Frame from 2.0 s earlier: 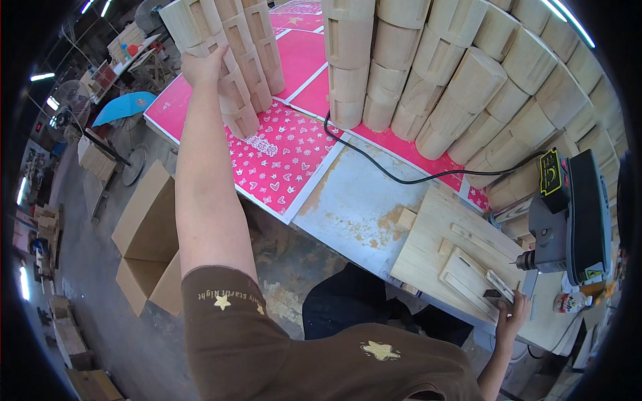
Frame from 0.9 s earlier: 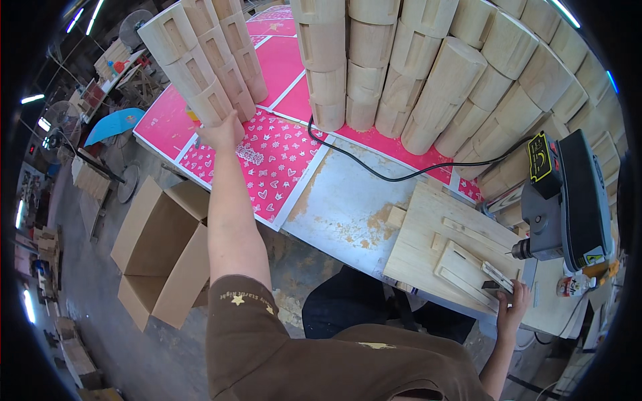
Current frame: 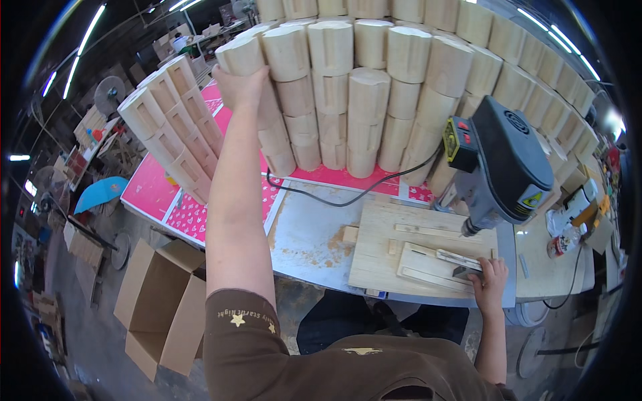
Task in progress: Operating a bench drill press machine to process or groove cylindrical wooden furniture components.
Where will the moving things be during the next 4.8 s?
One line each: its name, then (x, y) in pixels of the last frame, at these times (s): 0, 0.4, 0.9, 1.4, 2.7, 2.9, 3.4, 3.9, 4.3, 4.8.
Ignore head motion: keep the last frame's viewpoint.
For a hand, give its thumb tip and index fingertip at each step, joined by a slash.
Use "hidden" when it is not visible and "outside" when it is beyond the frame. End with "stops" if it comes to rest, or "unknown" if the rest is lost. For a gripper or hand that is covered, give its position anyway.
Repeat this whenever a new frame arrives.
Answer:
grooved wooden cylinder: (241, 56) (366, 170) (412, 271) (444, 254) (428, 241) (428, 242) (447, 243) stops
wooden jig with metal guide: (439, 267) (437, 267) (443, 278) (452, 266) (446, 251) (445, 252) (462, 253) stops
left hand: (270, 64)/(214, 66) (352, 192)/(332, 135) (395, 287)/(412, 248) (424, 280)/(421, 244) (408, 264)/(406, 241) (408, 264)/(406, 242) (422, 264)/(420, 243) (425, 266)/(421, 243) (425, 266)/(420, 244) (432, 262)/(426, 244)
right hand: (473, 276)/(481, 260) (471, 273)/(478, 259) (469, 276)/(474, 262) (474, 260)/(480, 246) (514, 243)/(512, 240) (493, 246)/(494, 239) (539, 142)/(533, 144) (514, 243)/(508, 238) (502, 247)/(502, 245) (531, 164)/(523, 163)

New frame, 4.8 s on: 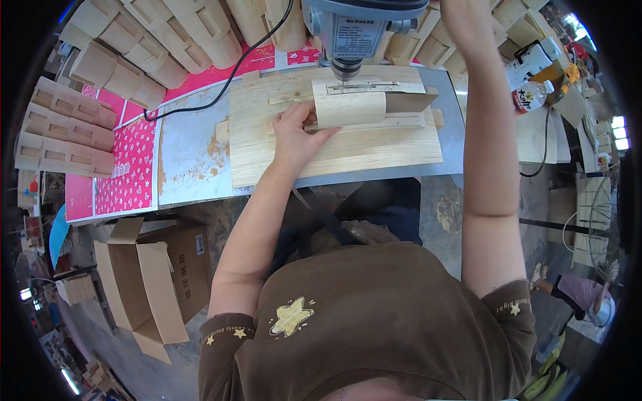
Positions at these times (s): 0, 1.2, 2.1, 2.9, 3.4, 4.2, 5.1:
grooved wooden cylinder: (349, 103) (283, 150) (342, 100) (325, 103) (324, 104) (348, 101) (349, 100)
wooden jig with metal guide: (376, 111) (359, 154) (362, 109) (352, 112) (350, 113) (373, 110) (374, 110)
metal drill press feed lever: hidden hidden hidden hidden (413, 52) (435, 4) hidden
left hand: (337, 131)/(323, 111) (260, 136)/(259, 154) (329, 145)/(306, 109) (313, 140)/(295, 107) (313, 140)/(295, 106) (331, 135)/(317, 103) (332, 136)/(318, 104)
right hand: outside (403, 135)/(405, 117) (392, 102)/(396, 80) outside (403, 85)/(397, 75) outside outside

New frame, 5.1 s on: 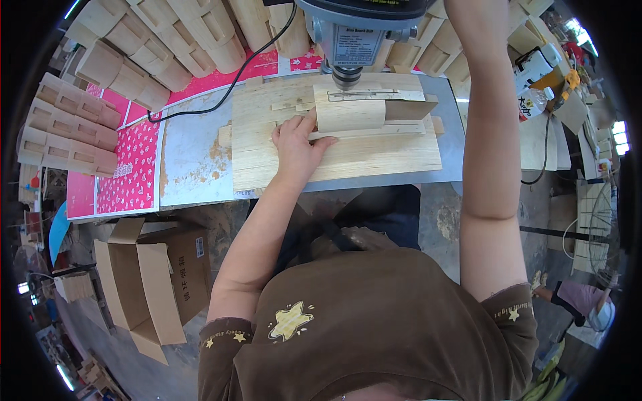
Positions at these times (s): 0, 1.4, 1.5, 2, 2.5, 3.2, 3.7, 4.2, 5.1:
grooved wooden cylinder: (350, 107) (287, 142) (287, 144) (327, 136) (343, 108) (327, 111) (326, 111) (327, 112) (352, 110)
wooden jig with metal guide: (375, 117) (357, 145) (358, 146) (356, 143) (362, 118) (354, 119) (354, 119) (354, 119) (377, 118)
metal drill press feed lever: hidden hidden hidden hidden hidden hidden (424, 50) (427, 50) (418, 62)
left hand: (333, 142)/(319, 110) (264, 132)/(265, 147) (265, 134)/(266, 149) (307, 128)/(301, 147) (329, 149)/(309, 115) (310, 145)/(297, 116) (311, 145)/(297, 118) (310, 146)/(298, 118) (333, 142)/(322, 114)
right hand: outside (388, 128)/(390, 113) (389, 128)/(391, 112) (388, 130)/(390, 113) (385, 112)/(382, 89) outside (435, 85)/(433, 76) (444, 68)/(440, 69) (413, 97)/(410, 92)

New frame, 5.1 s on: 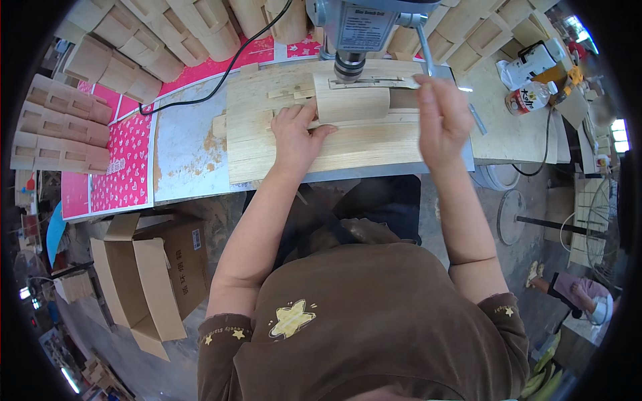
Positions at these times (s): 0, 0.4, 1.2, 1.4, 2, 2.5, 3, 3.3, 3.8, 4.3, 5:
grooved wooden cylinder: (352, 97) (351, 96) (336, 105) (258, 123) (287, 131) (150, 150) (109, 144) (106, 134) stops
grooved wooden cylinder: (88, 59) (88, 59) (88, 59) (88, 59) (88, 59) (88, 59) (88, 59) (88, 59) (83, 57) (130, 78) (306, 135)
wooden jig with metal guide: (378, 106) (377, 106) (375, 112) (364, 112) (359, 132) (354, 128) (363, 127) (366, 127) (360, 125) (353, 124) (362, 138)
left hand: (332, 131)/(320, 102) (332, 130)/(320, 102) (315, 134)/(303, 116) (249, 144)/(240, 135) (262, 118)/(266, 133) (157, 158)/(141, 159) (113, 148)/(104, 147) (106, 133)/(104, 132) (115, 46)/(77, 75) (158, 97)/(114, 78) (287, 162)/(299, 108)
right hand: (419, 85)/(416, 81) (437, 71)/(433, 66) (401, 103)/(403, 85) (404, 103)/(407, 87) (396, 118)/(401, 99) (403, 117)/(408, 97) (413, 121)/(417, 103) (415, 127)/(419, 108) (409, 125)/(414, 107) (399, 122)/(406, 103) (404, 124)/(409, 106)

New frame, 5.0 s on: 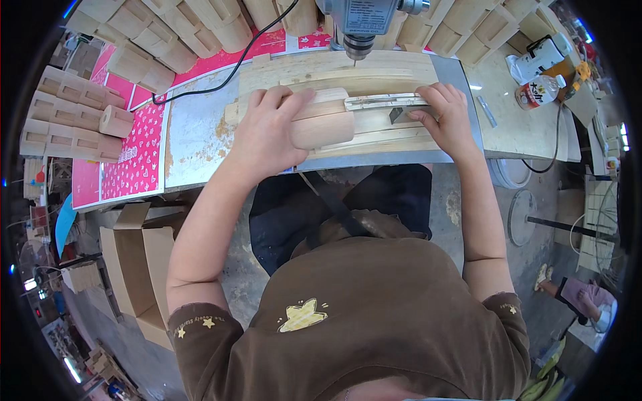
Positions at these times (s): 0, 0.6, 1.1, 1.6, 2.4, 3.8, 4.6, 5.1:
grooved wooden cylinder: (316, 118) (350, 105) (335, 86) (333, 88) (333, 89) (360, 86) (314, 106) (271, 127)
wooden jig with metal guide: (372, 126) (368, 117) (361, 95) (363, 98) (362, 98) (387, 97) (365, 113) (369, 128)
metal drill press feed lever: hidden hidden hidden hidden (439, 26) outside hidden hidden
left hand: (297, 147)/(309, 94) (340, 142)/(312, 108) (317, 125)/(304, 95) (316, 125)/(303, 96) (314, 126)/(305, 98) (342, 120)/(327, 94) (296, 140)/(284, 120) (247, 125)/(248, 132)
right hand: (414, 113)/(418, 95) (401, 105)/(404, 83) (393, 82)/(398, 58) outside (453, 47)/(447, 42) outside (411, 105)/(417, 85) (418, 119)/(423, 99)

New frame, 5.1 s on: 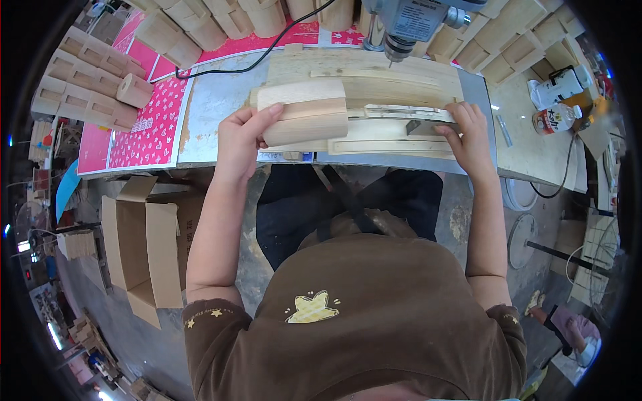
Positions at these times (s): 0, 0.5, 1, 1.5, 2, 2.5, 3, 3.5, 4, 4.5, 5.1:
grooved wooden cylinder: (303, 112) (357, 115) (373, 83) (367, 85) (365, 87) (365, 87) (391, 89) (390, 88) (389, 88) (335, 103) (334, 116)
wooden jig with metal guide: (392, 130) (387, 129) (393, 96) (391, 98) (390, 99) (391, 99) (414, 101) (413, 101) (413, 100) (388, 120) (388, 130)
metal drill press feed lever: hidden hidden hidden hidden (472, 40) (488, 28) (487, 32) (470, 48) hidden hidden hidden
left hand: (276, 108)/(275, 116) (333, 103)/(331, 116) (355, 121)/(336, 83) (348, 117)/(332, 86) (346, 118)/(333, 86) (349, 118)/(336, 84) (368, 118)/(357, 84) (369, 118)/(357, 85) (371, 114)/(361, 86) (312, 129)/(304, 109) (315, 100)/(309, 119)
right hand: (440, 127)/(448, 109) (431, 125)/(438, 106) (423, 94)/(429, 74) outside (484, 68)/(476, 60) (506, 20)/(499, 25) (513, 27)/(497, 32) (479, 79)/(470, 71) outside (433, 113)/(441, 101) (434, 122)/(440, 107)

